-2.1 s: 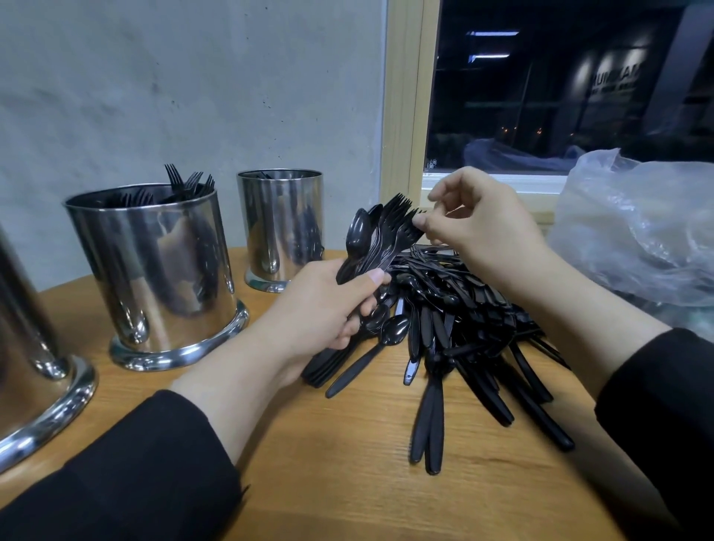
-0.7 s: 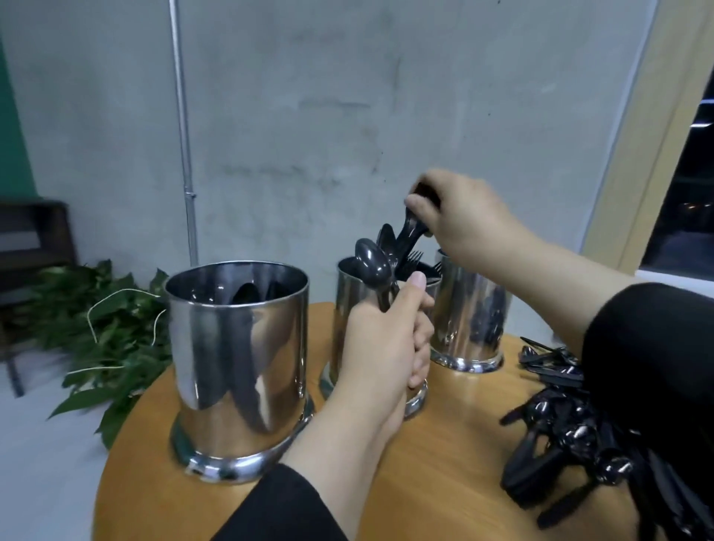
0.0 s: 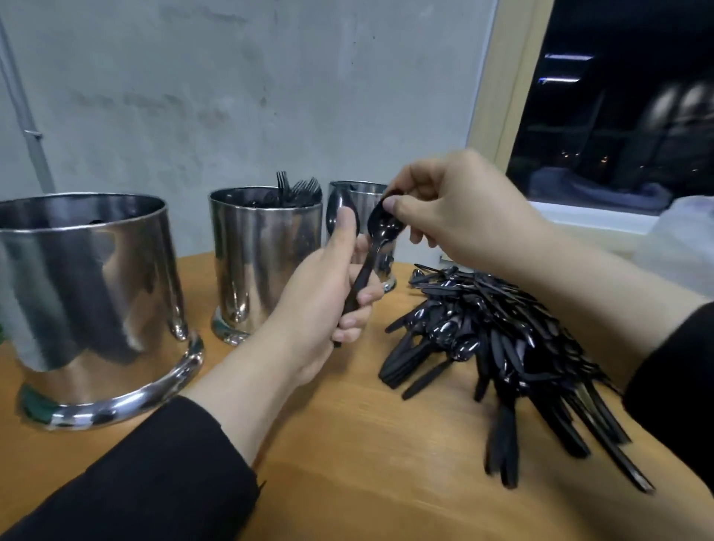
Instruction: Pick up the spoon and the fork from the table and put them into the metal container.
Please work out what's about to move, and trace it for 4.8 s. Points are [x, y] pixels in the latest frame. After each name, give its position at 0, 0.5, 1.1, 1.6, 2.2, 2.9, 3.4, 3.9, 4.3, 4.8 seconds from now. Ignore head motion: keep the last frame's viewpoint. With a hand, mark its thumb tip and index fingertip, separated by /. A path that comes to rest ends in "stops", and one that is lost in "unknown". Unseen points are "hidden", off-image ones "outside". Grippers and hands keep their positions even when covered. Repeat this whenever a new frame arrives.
bunch of black plastic spoons: [368, 254] [432, 297] [436, 264] [427, 278] [444, 288] [397, 272] [390, 263] [408, 279] [422, 282] [415, 279]
black plastic spoon: [443, 366] [443, 366] [443, 366] [447, 376] [438, 313] hidden hidden hidden hidden hidden
black plastic spoon: hidden hidden hidden hidden hidden [404, 350] [400, 342] [424, 321] [438, 294] [430, 286]
left hand: [346, 204]/[383, 255] [444, 307]/[438, 326] [420, 266]/[438, 285] [414, 284]/[413, 312] [430, 301]/[451, 307] [400, 278]/[400, 295] [395, 266]/[391, 287] [410, 285]/[408, 304] [428, 300]/[413, 320] [419, 289]/[398, 312]
right hand: [386, 198]/[388, 208] [444, 249]/[443, 294] [477, 311]/[471, 311] [474, 338]/[470, 339] [476, 282]/[477, 289] [415, 308]/[419, 292] [417, 308]/[411, 299] [446, 284]/[443, 281] [455, 269]/[462, 266] [437, 339]/[440, 323]

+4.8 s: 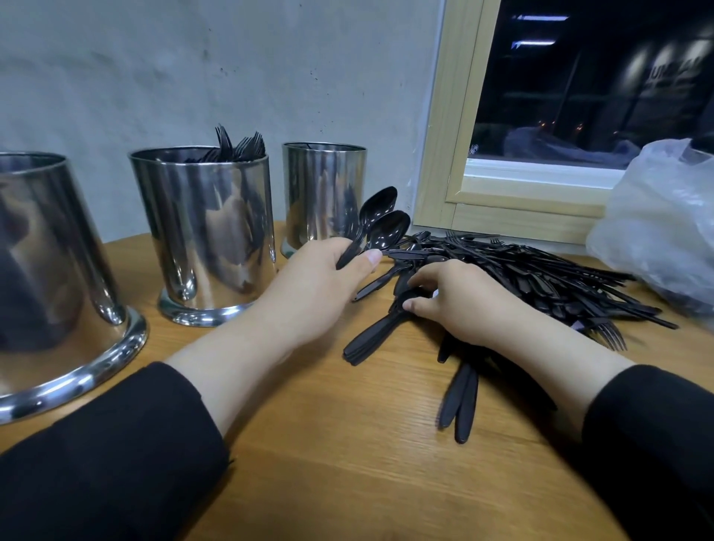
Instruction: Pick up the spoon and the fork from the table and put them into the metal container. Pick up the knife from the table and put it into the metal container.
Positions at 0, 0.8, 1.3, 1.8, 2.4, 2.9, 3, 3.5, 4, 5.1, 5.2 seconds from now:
bunch of black plastic spoons: [368, 234] [368, 234] [387, 235] [319, 110] outside outside outside hidden hidden hidden hidden
stack of black plastic spoons: [387, 323] [387, 260] hidden hidden hidden hidden hidden hidden hidden hidden hidden
left hand: [375, 247]/[357, 274] [378, 241]/[375, 270] [406, 286]/[403, 287] [351, 177]/[324, 153] outside outside [65, 195]/[115, 188] [535, 316]/[492, 265] [575, 306]/[543, 262] [546, 278]/[531, 300] [536, 269]/[529, 302]
right hand: [402, 301]/[406, 285] [407, 223]/[409, 198] [401, 189]/[401, 170] [339, 74]/[350, 87] outside outside/[8, 55] [201, 139]/[210, 168] [610, 318]/[583, 316] [569, 292]/[544, 265] [589, 325]/[587, 332] [591, 323]/[588, 332]

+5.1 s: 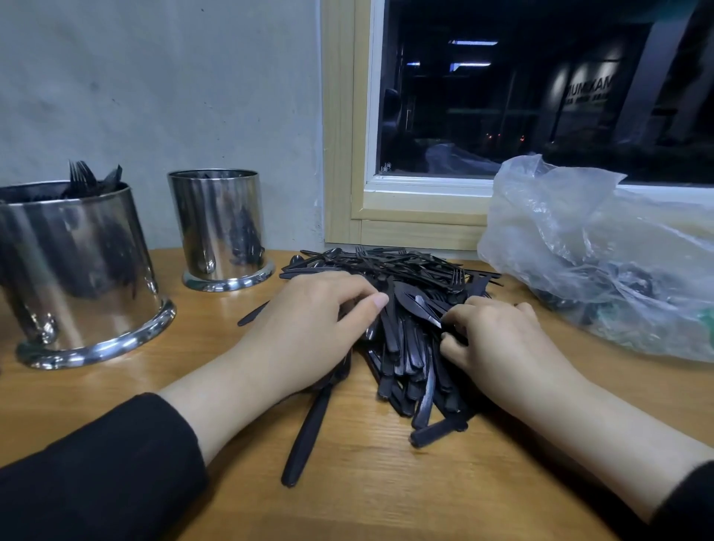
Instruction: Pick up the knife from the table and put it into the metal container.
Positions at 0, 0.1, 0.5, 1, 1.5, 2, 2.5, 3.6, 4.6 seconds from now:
bunch of black plastic knives: [430, 312] [430, 313] [407, 296] [330, 269] [351, 273] [398, 287] [353, 263] [332, 265] [350, 269]
black plastic knife: hidden hidden hidden [430, 330] [441, 326] [423, 311] [371, 250] hidden hidden
black plastic knife: hidden hidden hidden hidden hidden hidden hidden [466, 314] [492, 270]
left hand: [379, 291]/[378, 312] [374, 283]/[376, 313] [383, 283]/[394, 311] [339, 257]/[354, 278] [362, 277]/[381, 295] [411, 297]/[433, 332] [381, 269]/[374, 303] [357, 263]/[361, 294] [381, 272]/[403, 295]
right hand: [443, 328]/[447, 335] [445, 326]/[447, 334] [427, 303]/[415, 307] [435, 342]/[447, 340] [452, 327]/[448, 326] [433, 295]/[434, 301] [446, 328]/[455, 322] [482, 307]/[469, 294] [496, 264]/[489, 274]

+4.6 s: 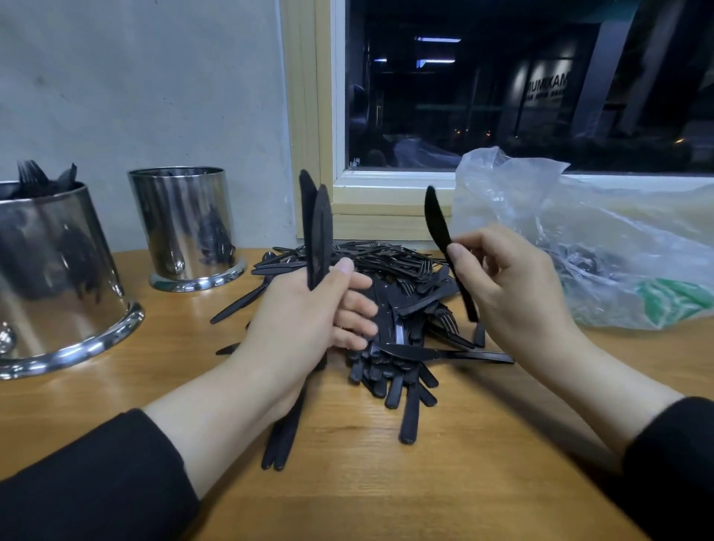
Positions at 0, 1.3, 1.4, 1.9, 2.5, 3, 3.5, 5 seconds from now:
bunch of black plastic knives: [318, 259] [358, 279] [368, 285] [365, 290] [354, 298] [332, 290] [328, 290] [345, 281]
black plastic knife: [446, 355] [414, 288] [415, 294] [388, 270] hidden hidden hidden hidden
black plastic knife: hidden hidden hidden [484, 317] [486, 308] [450, 266] [398, 346] hidden
left hand: [347, 260]/[370, 282] [408, 297]/[408, 317] [410, 301]/[408, 322] [390, 310]/[393, 298] [388, 299]/[376, 318] [365, 277]/[377, 300] [366, 277]/[369, 301] [381, 282]/[383, 300]
right hand: [455, 249]/[449, 258] [418, 286]/[419, 317] [428, 273]/[421, 306] [461, 317]/[496, 328] [491, 323]/[526, 322] [472, 279]/[475, 297] [386, 319]/[395, 335] [385, 317]/[412, 349]

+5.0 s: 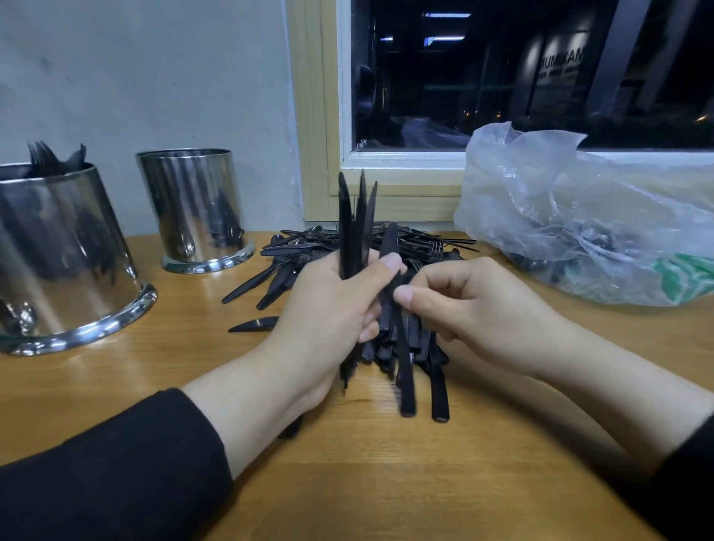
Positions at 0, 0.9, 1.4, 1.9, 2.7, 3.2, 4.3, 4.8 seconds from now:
bunch of black plastic knives: [355, 257] [245, 262] [245, 215] [312, 246] [314, 247] [311, 247] [335, 263] [321, 252]
left hand: [391, 257]/[394, 275] [267, 261]/[280, 286] [279, 211]/[289, 231] [352, 248]/[352, 275] [347, 246]/[351, 260] [346, 248]/[353, 263] [363, 268]/[371, 279] [351, 257]/[359, 266]
right hand: [396, 291]/[423, 322] [372, 310]/[387, 316] [414, 284]/[411, 286] [366, 284]/[379, 286] [403, 310]/[428, 309] [425, 295]/[441, 304] [376, 321]/[370, 310] [388, 317]/[403, 304]

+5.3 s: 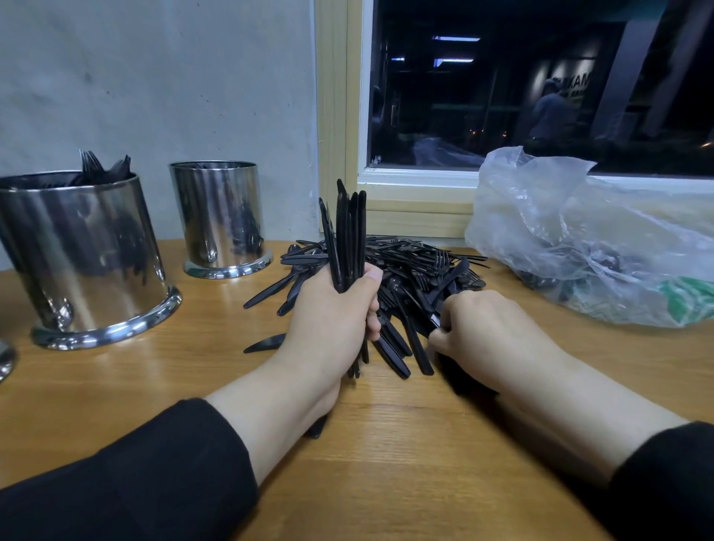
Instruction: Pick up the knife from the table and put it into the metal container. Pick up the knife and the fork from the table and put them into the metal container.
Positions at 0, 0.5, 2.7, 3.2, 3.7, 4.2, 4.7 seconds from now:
bunch of black plastic knives: [347, 262] [334, 267] [253, 161] [232, 66] [229, 149] [222, 160] [222, 160]
black plastic knife: [269, 344] [269, 344] [269, 344] [269, 344] [269, 344] [269, 344] [287, 337]
left hand: [376, 268]/[382, 275] [373, 259]/[365, 289] [243, 212]/[220, 213] [210, 200]/[210, 178] [217, 222]/[214, 202] [231, 222]/[233, 201] [370, 286]/[370, 268]
right hand: [435, 328]/[449, 334] [430, 297]/[434, 311] [196, 130]/[231, 175] outside/[217, 27] [202, 128]/[217, 131] [226, 98]/[242, 118] [450, 282]/[446, 288]

